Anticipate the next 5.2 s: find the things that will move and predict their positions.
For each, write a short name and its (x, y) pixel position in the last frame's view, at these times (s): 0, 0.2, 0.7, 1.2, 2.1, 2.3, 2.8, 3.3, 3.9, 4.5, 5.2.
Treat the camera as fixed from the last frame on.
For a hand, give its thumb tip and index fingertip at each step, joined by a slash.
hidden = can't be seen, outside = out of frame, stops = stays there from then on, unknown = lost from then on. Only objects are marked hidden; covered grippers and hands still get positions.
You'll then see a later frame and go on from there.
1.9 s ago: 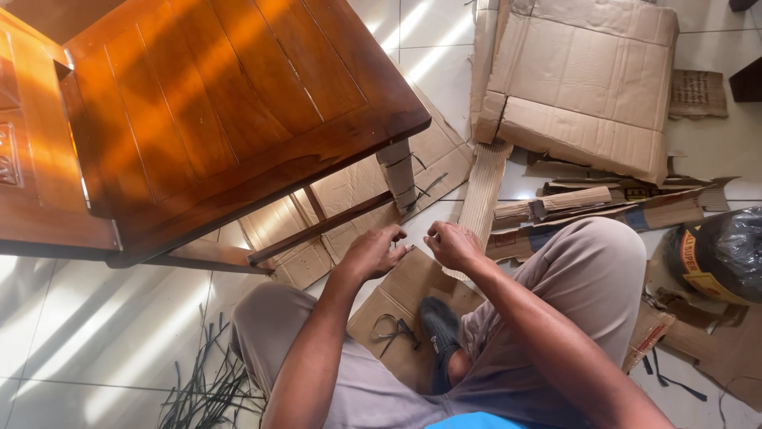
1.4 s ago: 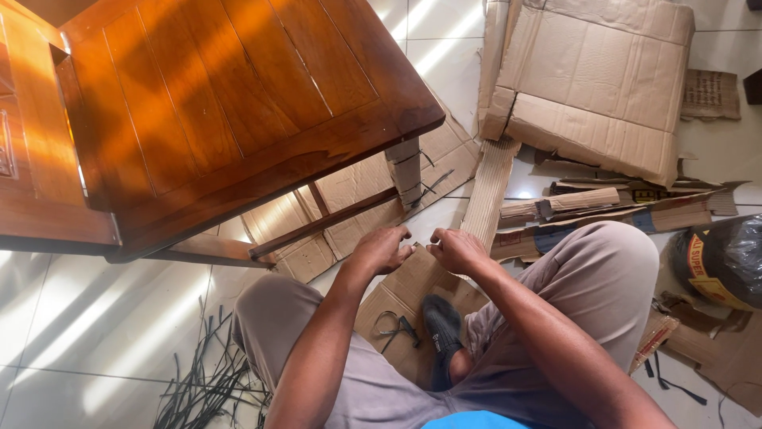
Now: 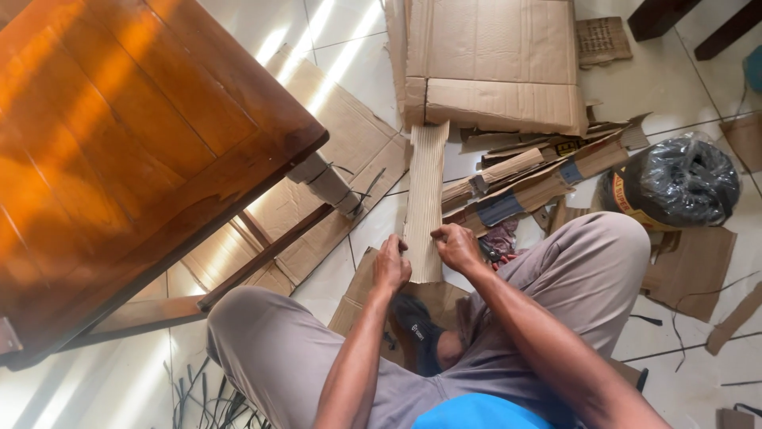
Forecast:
flat corrugated cardboard strip: (425, 203) (456, 180) (536, 200) stops
folded notched cardboard sleeve: (486, 180) (486, 180) (486, 180) (466, 182) (438, 176) (422, 195) (349, 287) (300, 319) (294, 333) (228, 307) (232, 288)
left hand: (401, 260)/(404, 248) (405, 247)/(405, 234) (411, 259)/(413, 250) (396, 267)/(399, 260) (376, 263)/(377, 256) (361, 247)/(363, 243) (342, 263)/(361, 270) (308, 297)/(313, 297) (268, 322)/(280, 317) (250, 300)/(236, 290) (234, 302)/(216, 290)
right hand: (439, 242)/(432, 238) (450, 240)/(442, 229) (462, 212)/(468, 197) (451, 192)/(466, 179) (441, 180)/(443, 179) (433, 186)/(440, 194) (351, 288)/(360, 264) (302, 324)/(319, 299) (307, 345)/(288, 316) (269, 287)/(240, 286) (293, 264)/(278, 251)

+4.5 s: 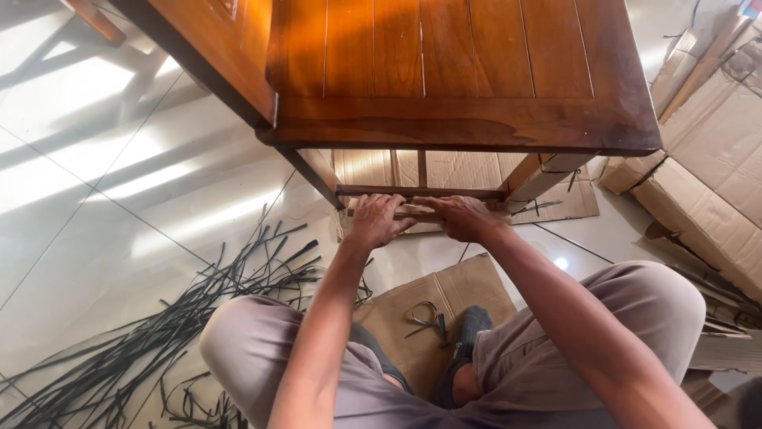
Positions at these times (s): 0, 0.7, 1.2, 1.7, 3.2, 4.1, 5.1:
folded notched cardboard sleeve: (414, 212) (419, 204) (419, 200) (419, 203) (422, 194) (418, 203) (417, 200)
left hand: (410, 219)/(401, 203) (393, 211)/(391, 191) (385, 207)/(384, 191) (388, 202)/(385, 188) (398, 199)/(402, 180) (393, 206)/(395, 195) (417, 201)/(404, 181)
right hand: (443, 223)/(421, 204) (460, 220)/(457, 201) (464, 211)/(457, 198) (465, 224)/(463, 212) (450, 205)/(452, 177) (448, 204)/(454, 185) (443, 206)/(451, 191)

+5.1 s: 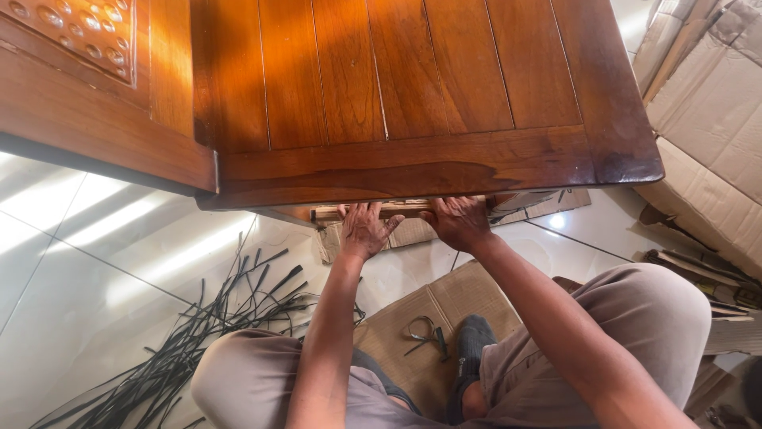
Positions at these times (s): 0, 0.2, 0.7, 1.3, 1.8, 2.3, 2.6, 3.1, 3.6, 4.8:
black plastic tie string: hidden hidden hidden hidden hidden hidden hidden hidden (324, 306) (322, 256)
left hand: (398, 218)/(382, 196) (404, 219)/(386, 204) (406, 218)/(388, 204) (405, 219)/(388, 205) (406, 220)/(389, 207) (407, 224)/(387, 202) (401, 238)/(383, 207) (334, 273)/(334, 259) (311, 312)/(316, 301) (297, 292)/(298, 289)
right hand: (427, 218)/(433, 201) (429, 216)/(432, 193) (429, 218)/(431, 202) (425, 222)/(431, 201) (429, 220)/(433, 203) (429, 226)/(430, 194) (428, 228)/(432, 196) (399, 267)/(397, 259) (338, 305)/(335, 295) (357, 217)/(358, 208)

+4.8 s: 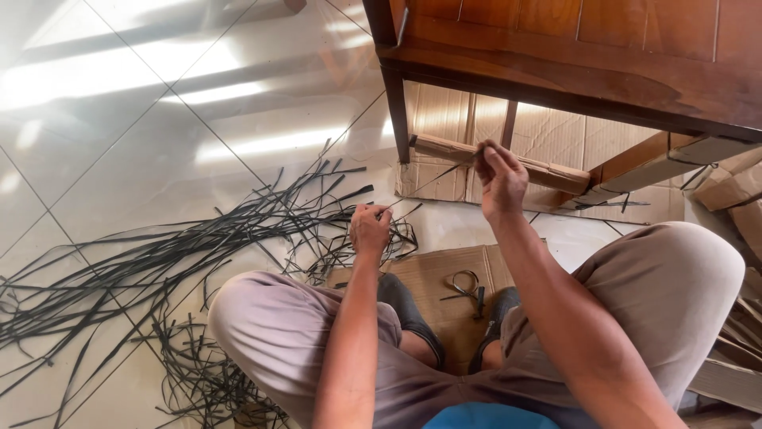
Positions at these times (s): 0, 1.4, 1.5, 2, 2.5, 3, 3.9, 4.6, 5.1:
folded notched cardboard sleeve: (500, 162) (501, 161) (500, 163) (490, 167) (489, 169) (492, 167) (491, 171) (484, 179) (503, 168)
black plastic tie string: (431, 181) (553, 237) (556, 232) (543, 207) (545, 207) (539, 205) (538, 202) (540, 207) (566, 192)
left hand: (388, 210)/(388, 209) (549, 183)/(568, 163) (552, 186)/(572, 163) (551, 180)/(553, 165) (548, 183)/(547, 175) (563, 171)/(550, 169) (561, 173)/(550, 178) (554, 177)/(542, 173) (581, 164)/(574, 173)
right hand: (489, 150)/(492, 143) (562, 215)/(559, 212) (567, 202)/(562, 201) (576, 170)/(566, 181) (577, 168)/(569, 182) (558, 192)/(562, 194) (560, 190)/(563, 193) (559, 195)/(564, 197) (563, 201)/(555, 205)

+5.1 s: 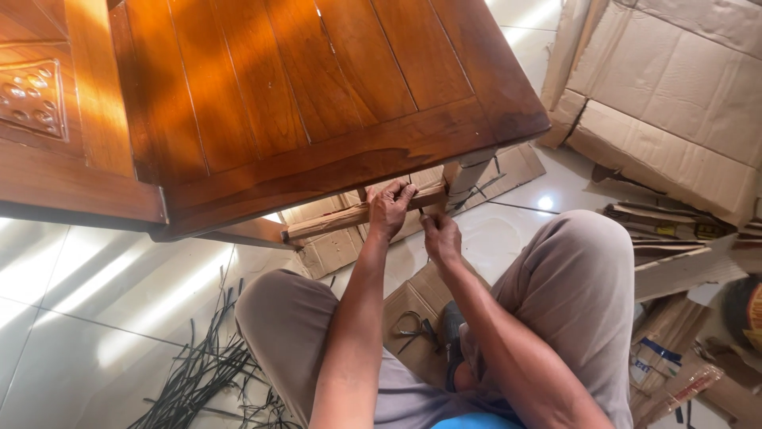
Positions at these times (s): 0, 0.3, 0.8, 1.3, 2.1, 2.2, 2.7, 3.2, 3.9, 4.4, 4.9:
left hand: (413, 184)/(416, 192) (419, 191)/(416, 195) (423, 200)/(423, 196) (420, 201)/(423, 198) (423, 200)/(423, 195) (422, 200)/(423, 195) (428, 200)/(423, 194) (410, 183)/(409, 190) (408, 179)/(409, 191) (411, 177)/(416, 191) (416, 176)/(412, 193)
right hand: (423, 218)/(422, 222) (424, 219)/(427, 222) (416, 210)/(420, 208) (418, 204)/(427, 196) (426, 200)/(427, 197) (427, 201)/(427, 198) (431, 197)/(428, 201) (428, 214)/(427, 215) (427, 225)/(425, 223) (429, 224)/(428, 224) (423, 214)/(427, 210)

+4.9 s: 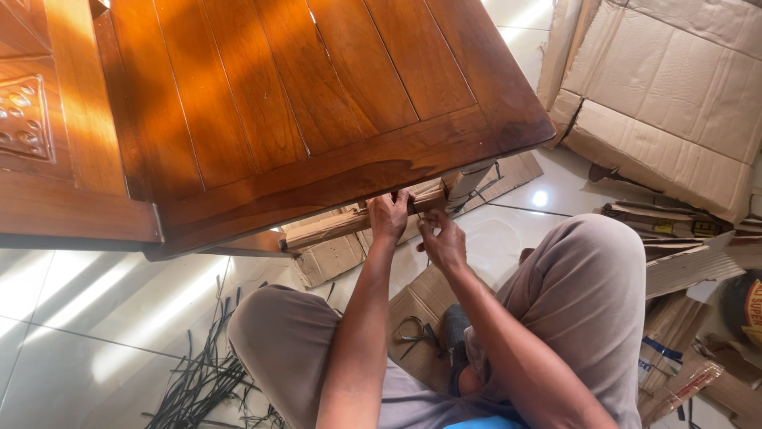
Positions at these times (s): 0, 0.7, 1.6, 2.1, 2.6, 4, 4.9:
left hand: (411, 186)/(408, 203) (416, 196)/(414, 196) (417, 199)/(416, 194) (411, 194)/(409, 192) (407, 202)/(415, 195) stops
right hand: (420, 225)/(424, 219) (420, 211)/(422, 219) (422, 199)/(418, 195) (412, 203)/(411, 198) (415, 200)/(414, 200) (420, 197)/(419, 197) (419, 201)/(421, 199)

